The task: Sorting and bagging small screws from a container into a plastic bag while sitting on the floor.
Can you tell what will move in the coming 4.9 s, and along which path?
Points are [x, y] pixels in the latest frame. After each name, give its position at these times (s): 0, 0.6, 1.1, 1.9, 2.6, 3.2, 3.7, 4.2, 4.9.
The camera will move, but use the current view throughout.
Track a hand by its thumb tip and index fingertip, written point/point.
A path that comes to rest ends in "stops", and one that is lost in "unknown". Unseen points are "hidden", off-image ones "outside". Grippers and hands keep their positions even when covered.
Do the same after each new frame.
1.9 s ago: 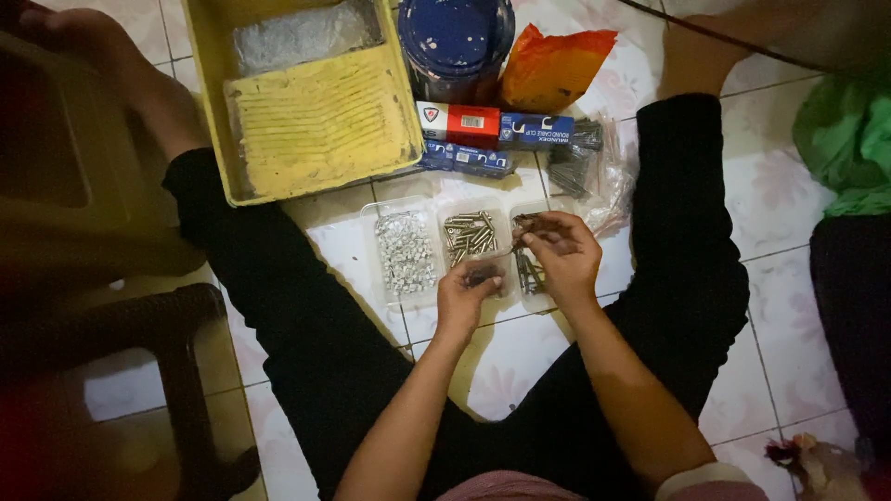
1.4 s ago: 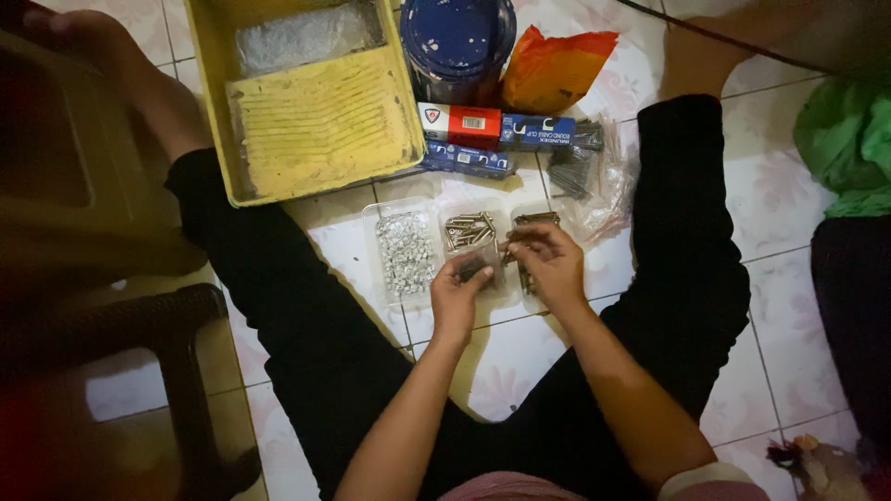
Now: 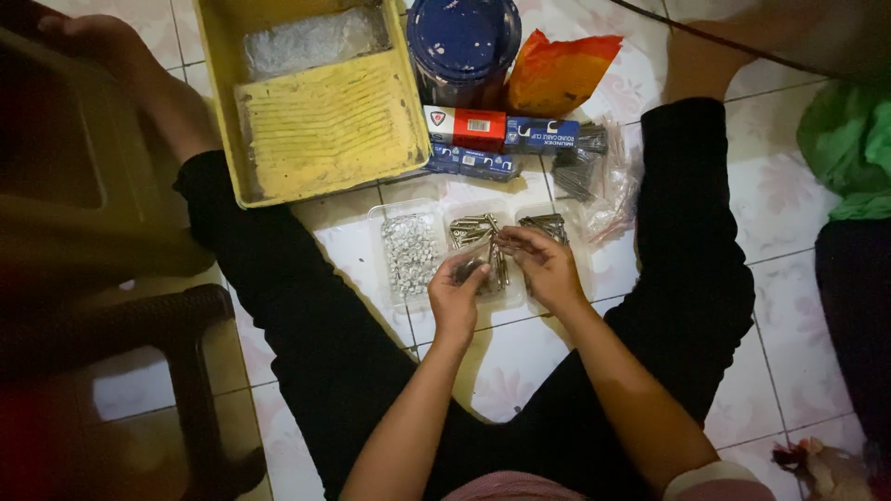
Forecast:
small clear plastic bag of screws: [471, 266] [477, 266] [479, 268] [482, 271] [485, 275] [487, 276] [490, 282] stops
left hand: [494, 271]/[477, 257] [494, 273]/[478, 259] [497, 273]/[483, 261] [497, 270]/[491, 259] [506, 278]/[502, 266] [501, 270]/[499, 265] [510, 276]/[506, 276] stops
right hand: [515, 256]/[505, 231] [500, 266]/[496, 258] [503, 277]/[500, 261] [513, 247]/[515, 238] [512, 246]/[512, 240] [513, 248]/[514, 247] [510, 253]/[510, 252] [516, 252]/[517, 254] [506, 256]/[508, 261]

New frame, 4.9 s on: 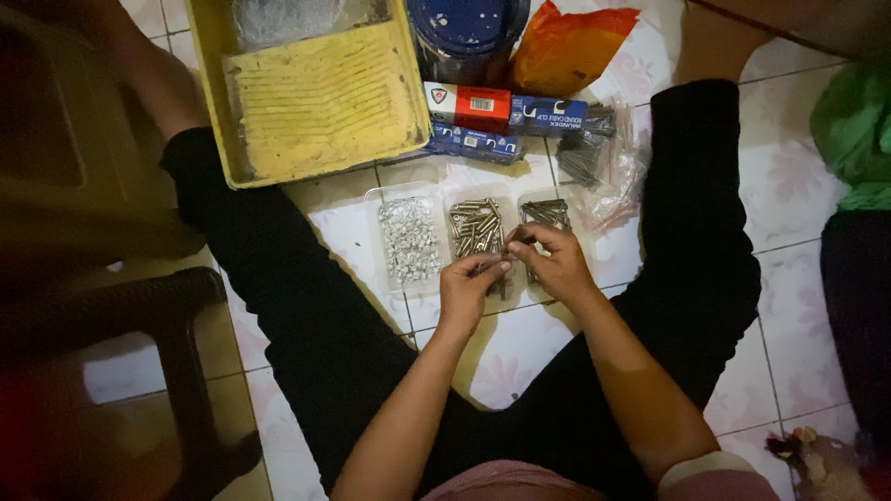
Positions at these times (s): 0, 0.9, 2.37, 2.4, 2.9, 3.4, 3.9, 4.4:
right hand: [510, 244]/[512, 250] [510, 250]/[512, 244] [509, 248]/[508, 232] [510, 247]/[509, 234] [507, 260]/[501, 250] [515, 268]/[504, 254] [514, 273]/[516, 259] [520, 267]/[517, 255]

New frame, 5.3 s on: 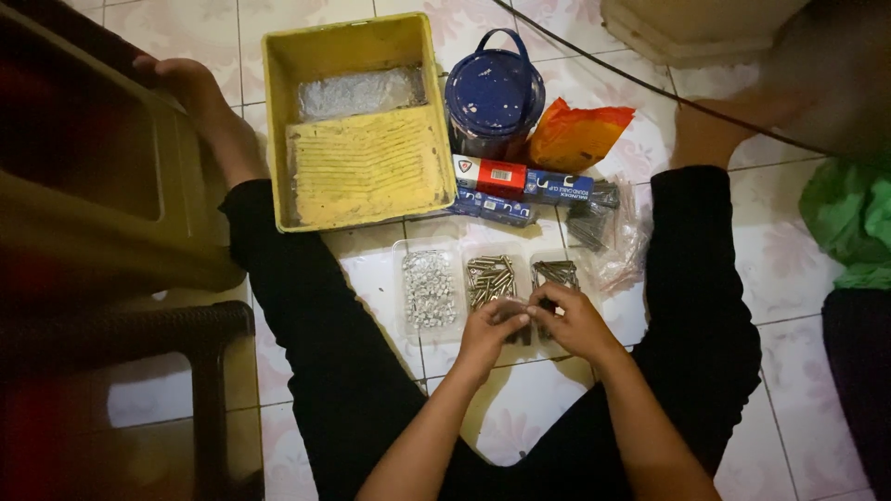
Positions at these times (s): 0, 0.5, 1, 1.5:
small clear plastic bag of screws: [514, 320] [512, 313] [511, 308] [505, 303]
left hand: [528, 320]/[523, 306] [521, 316]/[519, 303] [519, 319]/[514, 301] [509, 317]/[499, 290]

